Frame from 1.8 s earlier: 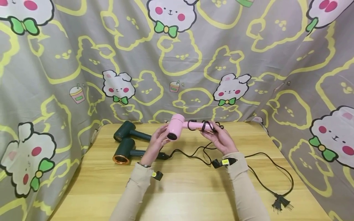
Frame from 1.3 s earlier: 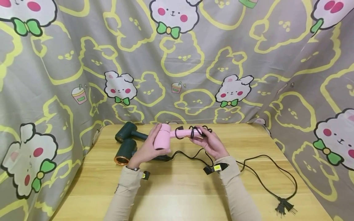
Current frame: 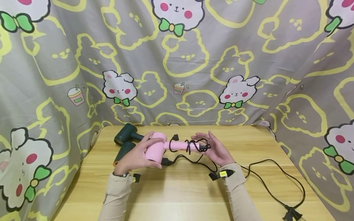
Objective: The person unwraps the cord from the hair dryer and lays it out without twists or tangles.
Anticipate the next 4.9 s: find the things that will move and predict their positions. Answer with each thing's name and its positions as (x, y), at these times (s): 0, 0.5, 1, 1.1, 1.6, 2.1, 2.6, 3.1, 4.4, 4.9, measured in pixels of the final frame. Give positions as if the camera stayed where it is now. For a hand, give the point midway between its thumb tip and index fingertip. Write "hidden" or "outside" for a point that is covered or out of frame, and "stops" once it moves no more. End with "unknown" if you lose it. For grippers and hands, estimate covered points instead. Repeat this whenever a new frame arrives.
pink hair dryer with black cord: (165, 145) (175, 155) (175, 156) (174, 156) (170, 152) (162, 146) (157, 144) (155, 143) (160, 146) (160, 146)
left hand: (164, 155) (172, 164) (173, 165) (172, 164) (169, 159) (160, 154) (155, 152) (152, 151) (157, 155) (157, 155)
right hand: (202, 134) (189, 146) (197, 147) (198, 146) (196, 145) (185, 154) (179, 161) (184, 161) (205, 139) (204, 138)

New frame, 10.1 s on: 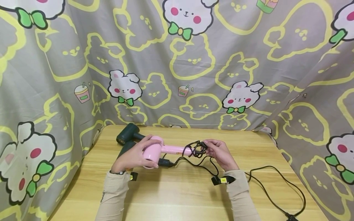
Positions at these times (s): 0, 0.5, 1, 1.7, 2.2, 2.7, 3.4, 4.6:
right hand: (204, 143) (203, 143) (201, 144) (201, 144) (201, 144) (200, 145) (200, 145) (196, 151)

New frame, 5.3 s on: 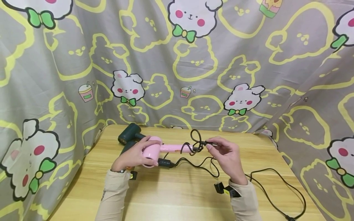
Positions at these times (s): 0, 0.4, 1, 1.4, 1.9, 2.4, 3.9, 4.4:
pink hair dryer with black cord: (161, 149) (160, 148) (159, 148) (157, 146) (155, 144) (159, 147) (166, 152) (162, 149)
left hand: (159, 154) (159, 154) (158, 154) (155, 152) (153, 150) (155, 153) (163, 158) (159, 155)
right hand: (208, 145) (218, 139) (222, 146) (207, 155) (207, 156) (206, 148) (197, 155) (192, 165)

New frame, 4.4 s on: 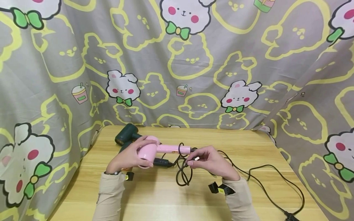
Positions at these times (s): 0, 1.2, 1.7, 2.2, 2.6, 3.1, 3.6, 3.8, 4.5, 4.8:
right hand: (188, 165) (198, 150) (198, 147) (199, 143) (199, 143) (198, 143) (197, 144) (197, 144) (197, 143) (205, 138)

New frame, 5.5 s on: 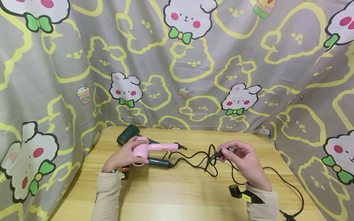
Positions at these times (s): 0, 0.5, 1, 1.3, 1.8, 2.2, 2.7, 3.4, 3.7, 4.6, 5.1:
pink hair dryer with black cord: (149, 148) (137, 144) (112, 146) (112, 151) (126, 153) (138, 157) (136, 164) (134, 176) (133, 181) (135, 179) (135, 179)
left hand: (148, 153) (134, 149) (109, 153) (108, 158) (122, 160) (133, 164) (132, 171) (130, 183) (129, 188) stops
right hand: (223, 152) (249, 163) (267, 161) (269, 165) (243, 154) (191, 156) (191, 169) (213, 154) (214, 156) unknown

